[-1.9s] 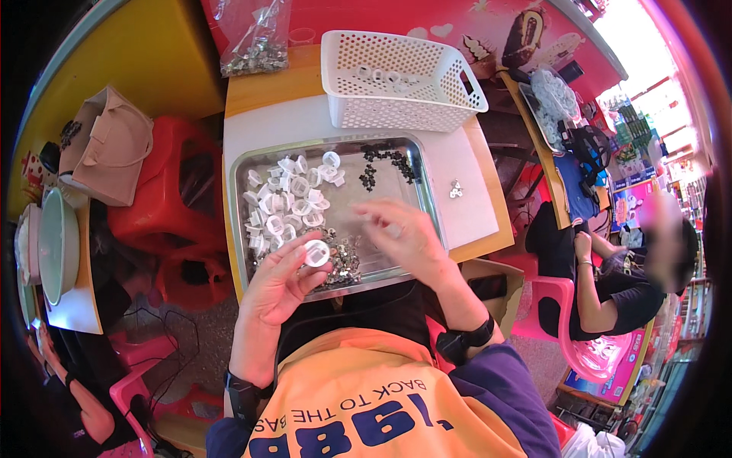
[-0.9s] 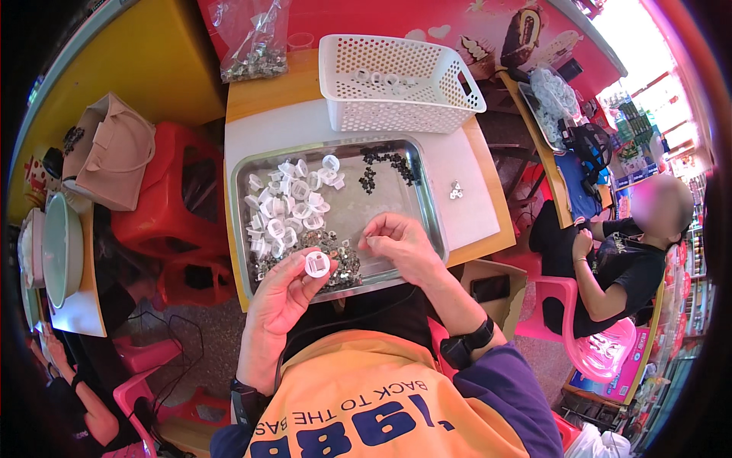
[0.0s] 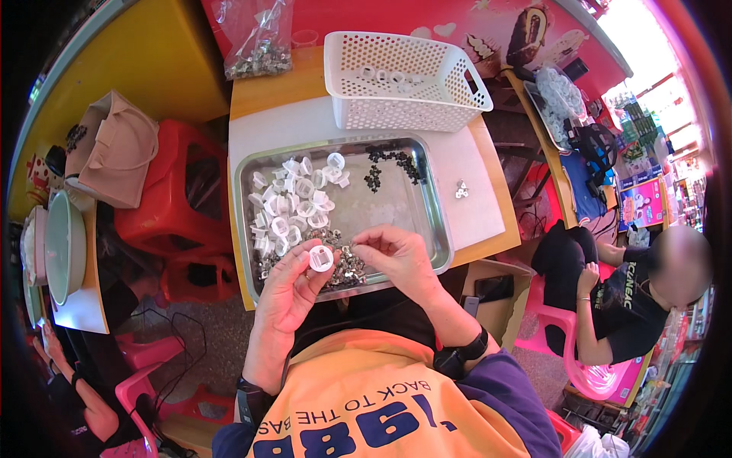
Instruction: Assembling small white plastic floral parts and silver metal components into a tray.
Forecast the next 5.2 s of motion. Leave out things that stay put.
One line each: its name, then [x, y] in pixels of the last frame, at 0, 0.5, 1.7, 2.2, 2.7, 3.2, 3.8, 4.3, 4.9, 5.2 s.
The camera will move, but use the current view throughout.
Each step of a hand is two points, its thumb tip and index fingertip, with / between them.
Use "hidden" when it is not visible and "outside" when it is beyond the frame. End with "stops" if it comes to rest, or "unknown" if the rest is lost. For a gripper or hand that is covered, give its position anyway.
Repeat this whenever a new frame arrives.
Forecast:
white round plastic socket: [321, 258] [322, 264] [324, 269] [331, 265] [333, 269] [319, 261] [318, 257] [325, 264] stops
tiny black insert: [352, 245] [327, 262] hidden hidden hidden hidden hidden hidden hidden hidden
tiny black insert: hidden hidden hidden hidden hidden [382, 189] [375, 213] [358, 239] [354, 250] [355, 245]
left hand: [303, 253]/[317, 242] [304, 256]/[318, 246] [317, 268]/[325, 257] [323, 265]/[333, 254] [318, 269]/[333, 256] [302, 260]/[317, 248] [299, 255]/[316, 242] [303, 259]/[319, 247] [306, 262]/[320, 253] [305, 261]/[321, 252]
right hand: [361, 247]/[355, 239] [340, 267]/[335, 257] [338, 285]/[332, 272] [343, 280]/[331, 267] [348, 283]/[337, 269] [387, 192]/[387, 186] [383, 208]/[376, 209] [367, 232]/[356, 233] [366, 244]/[351, 242] [367, 241]/[352, 234]

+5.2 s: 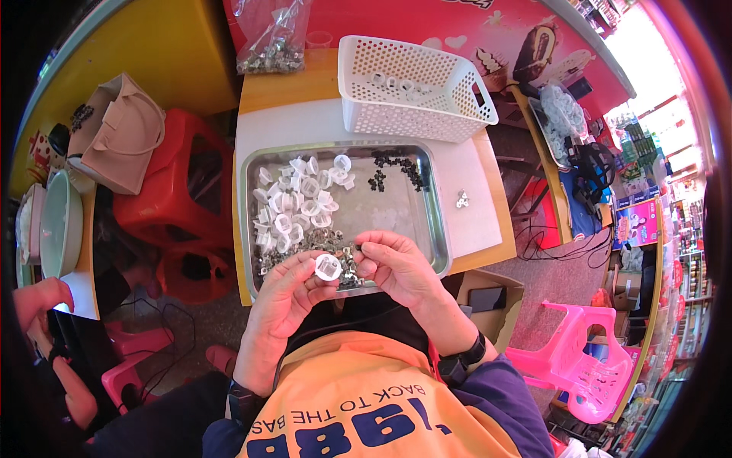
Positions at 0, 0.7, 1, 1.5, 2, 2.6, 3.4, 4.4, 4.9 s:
white round plastic socket: [328, 267] [329, 273] [326, 278] [325, 284] [329, 295] [326, 279] [328, 276] stops
tiny black insert: [358, 246] [353, 258] [330, 271] [328, 276] [329, 287] hidden hidden hidden hidden
left hand: [307, 259]/[324, 252] [306, 259]/[323, 256] [307, 264]/[320, 264] [309, 266]/[321, 269] [316, 276]/[326, 282] [311, 269]/[323, 266] [323, 275]/[323, 268] [321, 277]/[321, 268] [316, 275]/[322, 258]
right hand: [370, 243]/[356, 235] [361, 253]/[354, 252] [341, 272]/[338, 261] [339, 278]/[338, 268] [340, 288]/[339, 276] [335, 270]/[332, 264] [333, 272]/[337, 265] [330, 277]/[343, 271] [334, 269]/[335, 258]

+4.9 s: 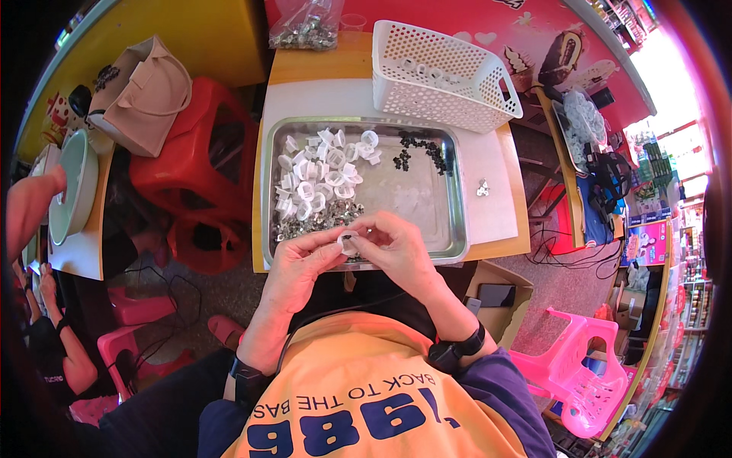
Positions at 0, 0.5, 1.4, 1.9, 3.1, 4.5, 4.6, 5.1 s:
left hand: [335, 244]/[342, 229] [334, 246]/[342, 233] [339, 253]/[348, 242] [341, 251]/[352, 243] [343, 248]/[357, 240] [345, 248]/[350, 231] [348, 250]/[351, 234] [349, 261]/[350, 244]
right hand: [353, 240]/[356, 229] [359, 242]/[360, 234] [359, 253]/[360, 245] [362, 253]/[364, 247] [360, 249]/[363, 239] [363, 242]/[365, 232] [363, 244]/[365, 232] [361, 253]/[365, 240]

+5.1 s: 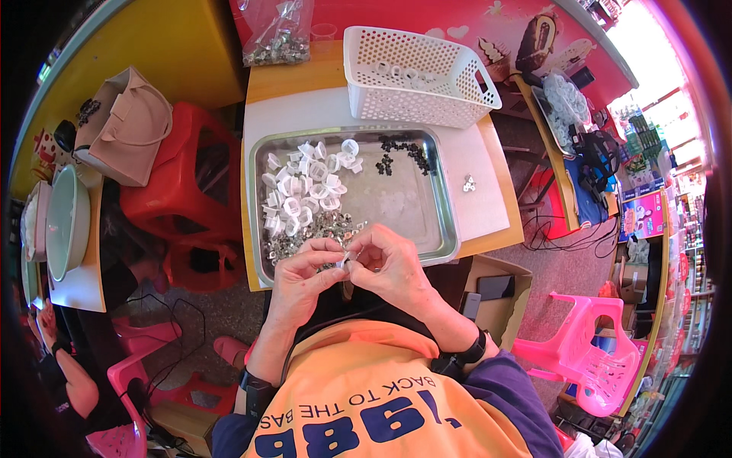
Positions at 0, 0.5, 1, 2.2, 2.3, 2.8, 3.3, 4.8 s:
white round plastic socket: [350, 148] [350, 148] [350, 148] [350, 146] [346, 155] [334, 232] [334, 243] [303, 245]
left hand: [341, 272]/[340, 256] [337, 263]/[338, 244] [337, 256]/[335, 250] [305, 245]/[312, 231] [303, 241]/[309, 229] [318, 235]/[323, 215] [317, 242]/[328, 228] [287, 245]/[296, 227]
right hand: [351, 263]/[354, 250] [353, 252]/[355, 246] [349, 253]/[348, 251] [359, 146]/[362, 145] [362, 150]/[363, 154] [351, 223]/[345, 229] [350, 239]/[347, 242] [386, 178]/[386, 172]

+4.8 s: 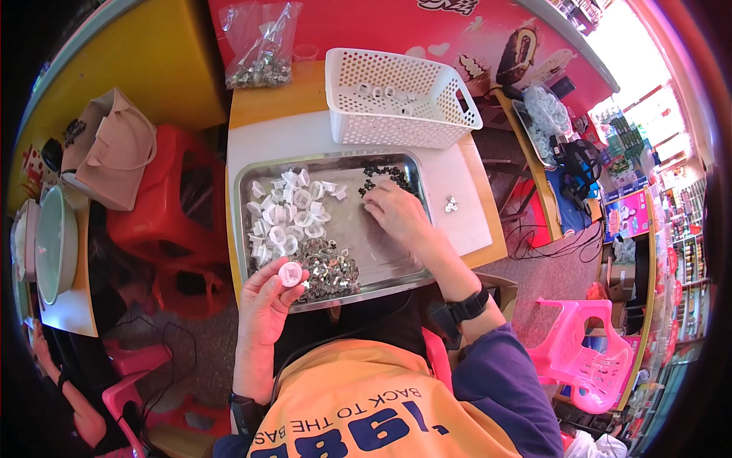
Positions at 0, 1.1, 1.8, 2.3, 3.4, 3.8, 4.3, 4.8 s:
white round plastic socket: [291, 274] [323, 300] [344, 335] [338, 336] [329, 336] [324, 335] stops
tiny black insert: hidden [353, 268] [359, 316] [341, 328] hidden hidden [331, 326] [329, 322]
left hand: [275, 275]/[283, 256] [305, 297]/[315, 279] [325, 327]/[336, 311] [323, 330]/[331, 315] [322, 322]/[329, 317] [318, 324]/[324, 314] [310, 323]/[321, 309] [310, 324]/[321, 307]
right hand: [369, 203]/[368, 197] [361, 263]/[352, 256] [370, 313]/[365, 305] [349, 330]/[348, 323] [342, 339]/[334, 335] [339, 337]/[331, 333] [341, 337]/[329, 330] [335, 332]/[327, 329]

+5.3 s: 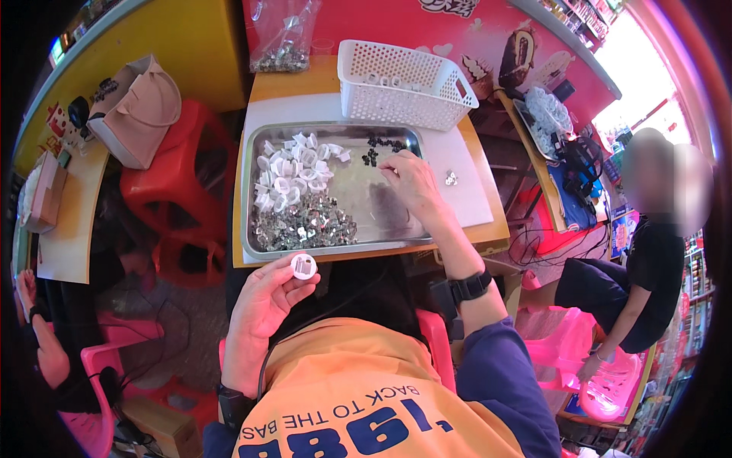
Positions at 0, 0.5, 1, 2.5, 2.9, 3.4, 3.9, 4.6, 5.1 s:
white round plastic socket: [303, 267] [300, 262] [320, 255] [313, 272] [316, 274] [318, 275] [326, 271] [323, 262] [324, 262]
tiny black insert: hidden hidden [343, 243] [312, 266] [316, 267] [317, 267] [325, 265] hidden hidden
left hand: [288, 266]/[302, 252] [282, 263]/[298, 249] [301, 253]/[318, 239] [299, 257]/[316, 259] [302, 258]/[318, 263] [305, 262]/[319, 267] [315, 263]/[332, 262] [316, 261]/[316, 251] [316, 262]/[315, 253]
right hand: [384, 167]/[382, 164] [370, 171]/[368, 165] [352, 237]/[341, 233] [324, 270]/[321, 259] [326, 270]/[325, 259] [327, 271]/[326, 262] [333, 264]/[333, 258] [330, 258]/[329, 248] [329, 258]/[331, 251]

